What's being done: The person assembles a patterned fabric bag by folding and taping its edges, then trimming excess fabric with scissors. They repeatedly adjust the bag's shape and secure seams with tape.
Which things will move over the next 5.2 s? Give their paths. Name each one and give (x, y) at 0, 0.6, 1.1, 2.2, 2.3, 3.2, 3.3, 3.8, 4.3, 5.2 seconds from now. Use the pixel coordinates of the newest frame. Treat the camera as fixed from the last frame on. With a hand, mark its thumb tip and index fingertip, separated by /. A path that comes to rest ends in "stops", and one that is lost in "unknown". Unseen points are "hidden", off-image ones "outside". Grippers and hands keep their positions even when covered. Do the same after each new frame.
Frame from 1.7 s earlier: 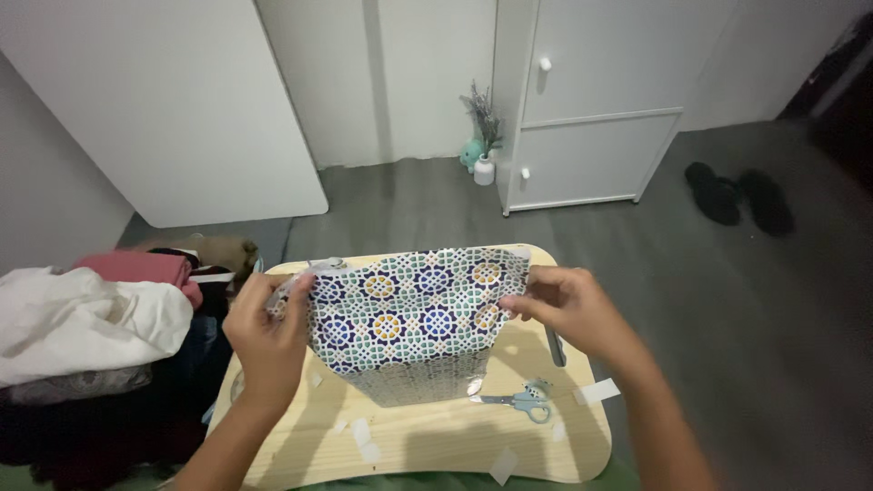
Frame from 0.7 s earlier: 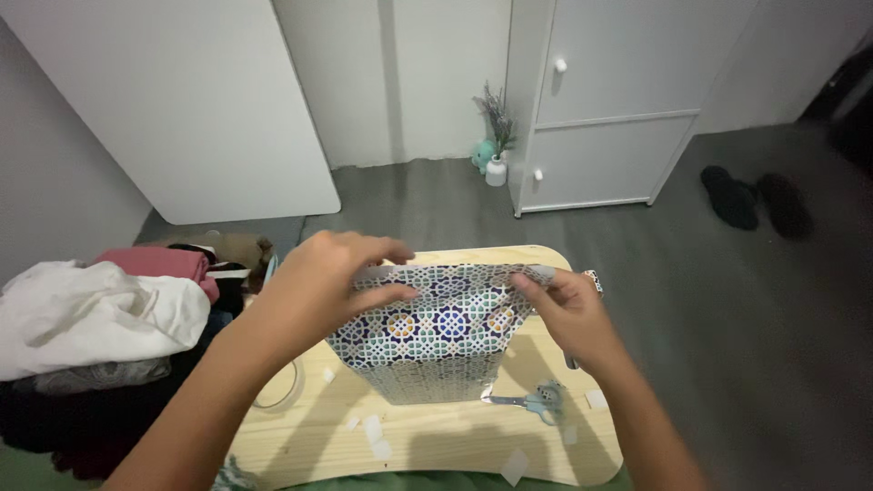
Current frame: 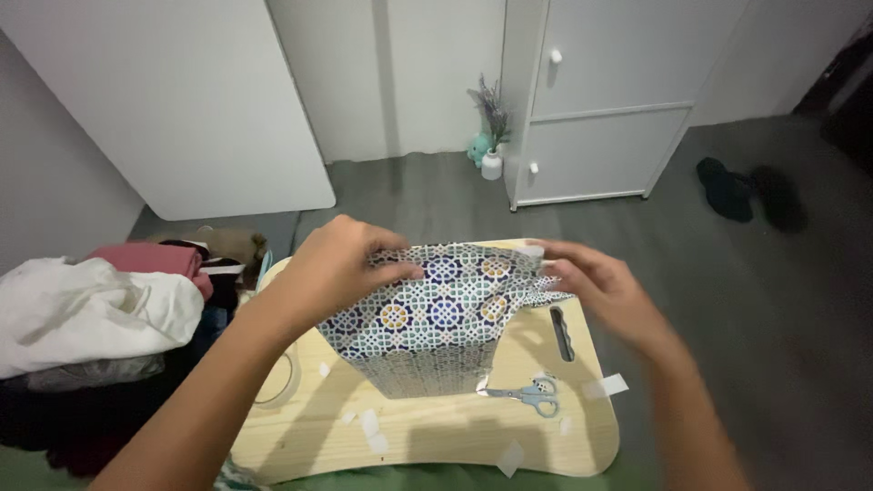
blue patterned gift bag: (423, 319) (429, 331) (417, 335) (431, 330) (432, 333) (430, 332) (428, 331) (414, 331) (412, 331) (427, 338)
light blue scissors: (528, 396) (530, 395) (545, 374) (581, 302) (578, 299) (574, 285) (573, 281) (564, 291) stops
left hand: (422, 282)/(405, 258) (421, 280)/(410, 259) (438, 276)/(431, 248) (511, 270)/(514, 257) (514, 272)/(518, 260) (509, 265)/(512, 254) (508, 264)/(510, 250) (510, 264)/(512, 251) (507, 268)/(510, 256) (474, 274)/(466, 248)
right hand: (554, 272)/(540, 271) (552, 394)/(537, 379) (566, 367)/(557, 363) (589, 341)/(581, 277) (588, 334)/(576, 277) (597, 311)/(573, 270) (596, 307)/(568, 264) (573, 313)/(552, 266) (573, 314)/(556, 282) (568, 310)/(552, 273)

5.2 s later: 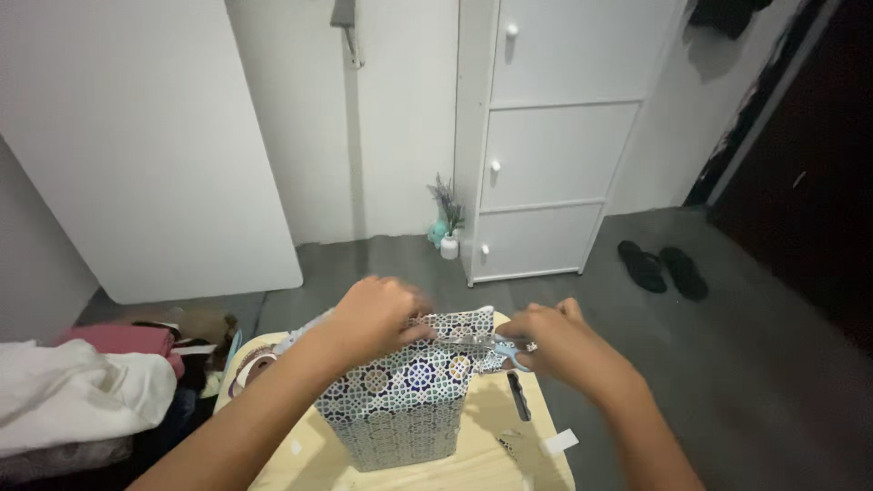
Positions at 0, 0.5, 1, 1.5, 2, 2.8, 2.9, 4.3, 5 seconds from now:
light blue scissors: (499, 348) (482, 338) (474, 342) (460, 343) (460, 339) (451, 336) (448, 334) (418, 337) (405, 340)
left hand: (433, 339)/(426, 318) (425, 336)/(425, 322) (433, 336)/(425, 320) (428, 333)/(427, 321) (404, 327)/(398, 279) (353, 341)/(350, 324) (342, 339)/(341, 325) (350, 334)/(353, 328) (349, 333)/(352, 323)
right hand: (509, 364)/(495, 335) (493, 358)/(489, 326) (473, 372)/(481, 330) (469, 366)/(462, 321) (471, 352)/(461, 326) (455, 361)/(451, 327) (452, 366)/(454, 327) (419, 377)/(417, 320) (404, 381)/(402, 322)

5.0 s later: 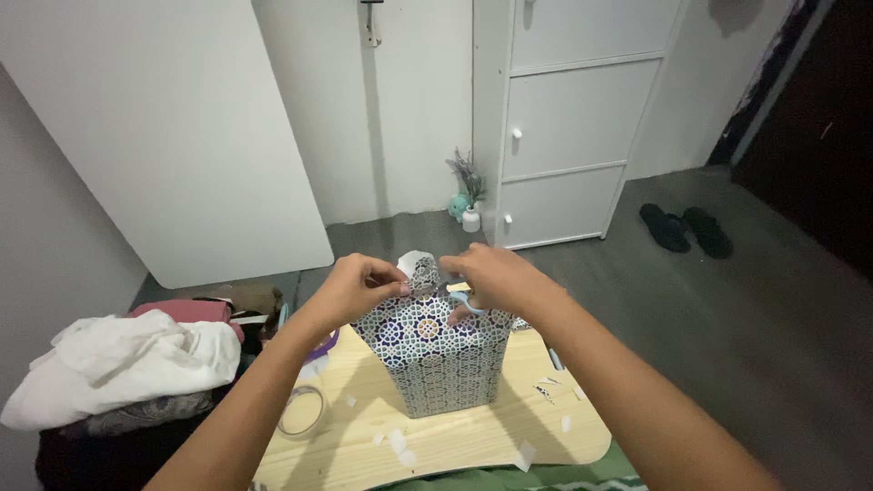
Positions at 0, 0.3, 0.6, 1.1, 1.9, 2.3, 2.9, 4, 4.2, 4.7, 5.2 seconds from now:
light blue scissors: (456, 295) (456, 295) (449, 296) (443, 296) (431, 299) (429, 300) (421, 299) (406, 302) (405, 299) (406, 292) (575, 271)
patterned offcut strip: (419, 270) (419, 270) (419, 270) (419, 270) (419, 270) (419, 270) (419, 270) (385, 273) (386, 280) (378, 266) (346, 370)
left hand: (405, 290)/(406, 282) (403, 292)/(405, 284) (405, 293)/(408, 285) (405, 291)/(407, 284) (402, 293)/(402, 277) (377, 299)/(384, 292) (381, 298)/(384, 292) (381, 293)/(386, 285) (383, 292)/(385, 284) (370, 268)/(372, 265) (343, 350)/(337, 342)
right hand: (456, 329)/(452, 279) (456, 321)/(451, 279) (452, 332)/(450, 279) (445, 331)/(443, 283) (433, 333)/(409, 273) (433, 339)/(419, 278) (425, 334)/(413, 281) (408, 336)/(394, 278) (405, 334)/(397, 280) (417, 329)/(412, 279) (573, 290)/(584, 267)

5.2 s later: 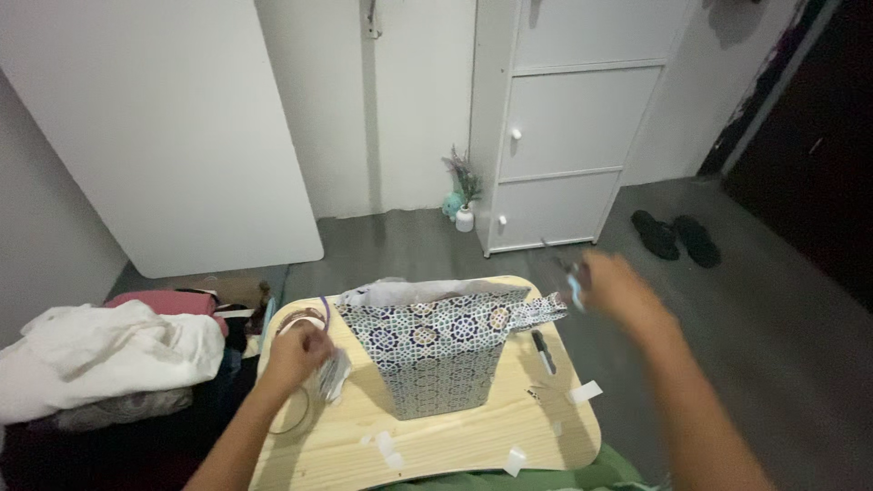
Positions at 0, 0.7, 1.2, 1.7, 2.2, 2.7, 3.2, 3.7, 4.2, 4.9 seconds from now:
light blue scissors: (570, 277) (564, 282) (576, 304) (544, 296) (515, 290) (519, 289) (511, 292) (504, 292) (499, 291) (493, 295)
patterned offcut strip: (333, 371) (358, 359) stops
left hand: (331, 351)/(324, 342) (368, 273)/(360, 242) (438, 308)/(437, 296) (441, 306)/(437, 300) (451, 303)/(449, 297) (448, 300)/(448, 293) stops
right hand: (568, 296)/(580, 274) (569, 301)/(565, 271) (588, 332)/(587, 275) (552, 336)/(554, 285) (531, 330)/(523, 276) (526, 316)/(521, 280) (520, 325)/(512, 284) (510, 330)/(507, 286) (503, 327)/(509, 291) (494, 331)/(495, 295)

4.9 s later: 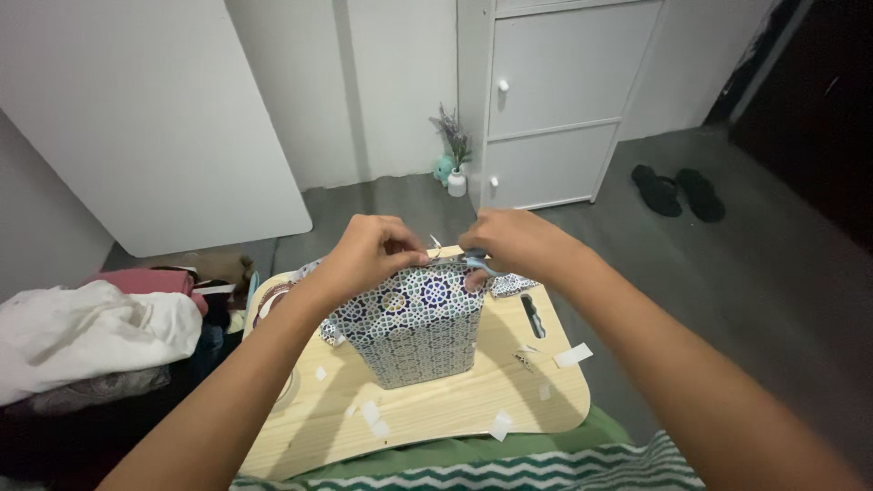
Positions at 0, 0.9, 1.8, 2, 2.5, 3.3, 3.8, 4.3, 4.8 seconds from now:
light blue scissors: (471, 259) (460, 260) (456, 262) (456, 262) (450, 264) (434, 269) (438, 267) (437, 267) (418, 276)
left hand: (424, 263)/(424, 252) (387, 276)/(381, 265) (391, 267)/(392, 258) (390, 264)/(392, 256) (393, 263)/(398, 254) (394, 269)/(398, 259) (394, 267)/(399, 259) (375, 274)/(377, 261) (378, 274)/(381, 265)
right hand: (472, 297)/(474, 259) (467, 301)/(462, 258) (462, 303)/(457, 258) (463, 298)/(463, 258) (463, 304)/(468, 260) (444, 313)/(451, 265) (441, 305)/(443, 264) (445, 306)/(449, 266) (427, 324)/(435, 267)

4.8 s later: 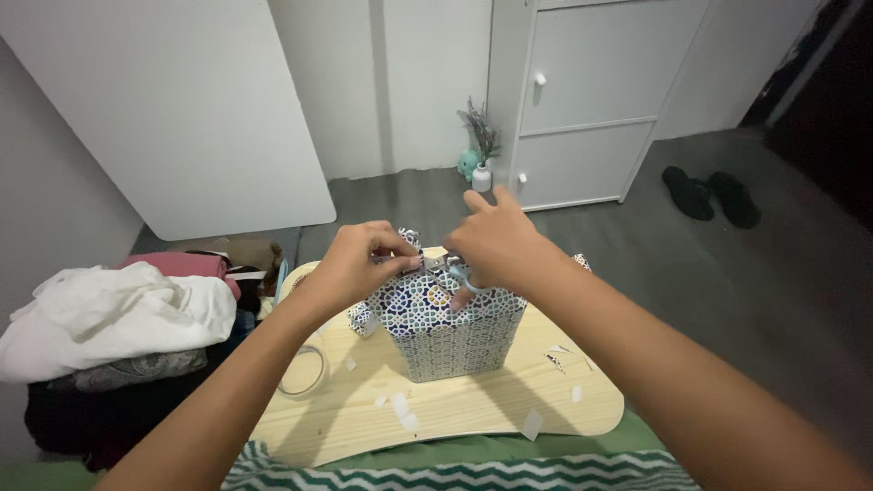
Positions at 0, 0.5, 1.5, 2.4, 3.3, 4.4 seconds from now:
light blue scissors: (454, 269) (455, 263) (447, 267) (436, 268) (421, 270) (415, 273)
left hand: (415, 264)/(418, 255) (414, 266)/(415, 256) (410, 262)/(411, 247) (389, 268)/(395, 257) (386, 267)/(391, 254) (384, 262)/(386, 251)
right hand: (462, 317)/(471, 260) (467, 304)/(469, 260) (455, 311)/(460, 268) (447, 314)/(462, 257) (433, 313)/(446, 261) (421, 310)/(433, 268)

